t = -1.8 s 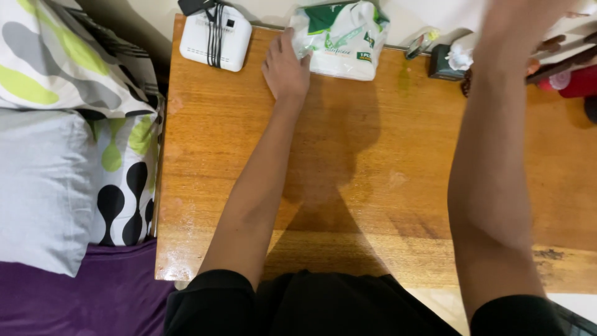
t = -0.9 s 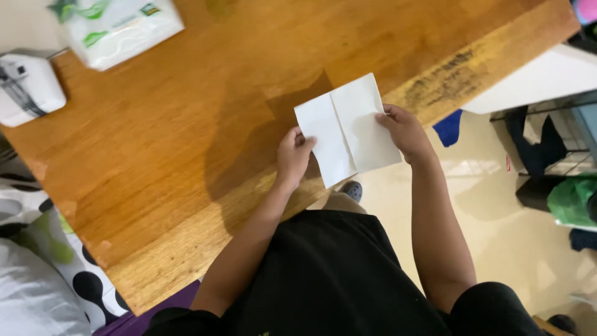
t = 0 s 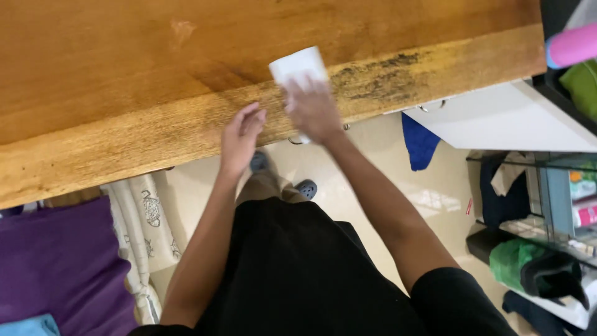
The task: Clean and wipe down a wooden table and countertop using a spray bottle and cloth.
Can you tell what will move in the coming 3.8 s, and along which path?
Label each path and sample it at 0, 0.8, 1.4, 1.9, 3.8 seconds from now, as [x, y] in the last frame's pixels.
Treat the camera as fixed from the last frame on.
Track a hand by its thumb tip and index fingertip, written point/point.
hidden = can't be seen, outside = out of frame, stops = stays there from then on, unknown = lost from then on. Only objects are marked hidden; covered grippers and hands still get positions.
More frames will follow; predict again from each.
white paper tissue: [301, 77] [469, 52] outside outside hidden
left hand: [259, 115]/[257, 104] [380, 70]/[382, 44] outside outside outside
right hand: [295, 102]/[295, 77] [445, 61]/[459, 44] outside outside unknown

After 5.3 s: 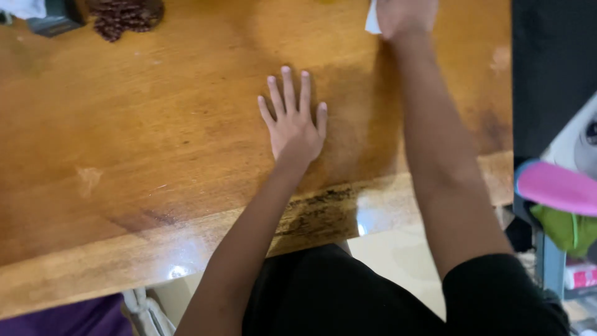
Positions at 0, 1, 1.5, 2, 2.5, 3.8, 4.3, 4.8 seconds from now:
white paper tissue: [378, 14] [374, 147] [394, 175] [349, 206] [413, 126] [301, 1] [204, 56] [161, 81]
left hand: [322, 105]/[304, 73] [365, 127]/[358, 121] [373, 180]/[374, 165] [334, 204]/[326, 187] [203, 147]/[173, 127] [188, 146]/[158, 124] [186, 146]/[158, 124] [149, 160]/[136, 135]
right hand: outside/[389, 8] [392, 144]/[392, 131] [403, 193]/[403, 183] [362, 228]/[382, 211] [383, 136]/[401, 110] [282, 30]/outside [206, 73]/[204, 54] [164, 102]/[161, 70]

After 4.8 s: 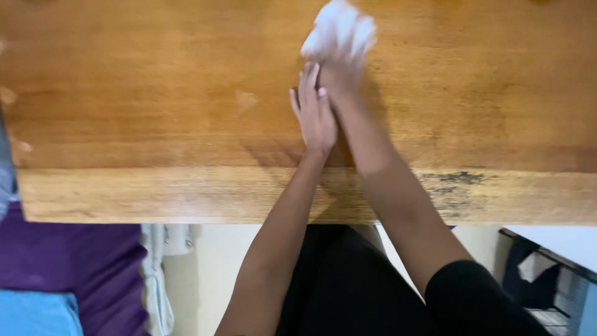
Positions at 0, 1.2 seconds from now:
white paper tissue: [339, 32] [392, 117]
left hand: [325, 93]/[315, 69] [303, 113]/[290, 88]
right hand: [330, 52]/[344, 21] [384, 140]/[386, 124]

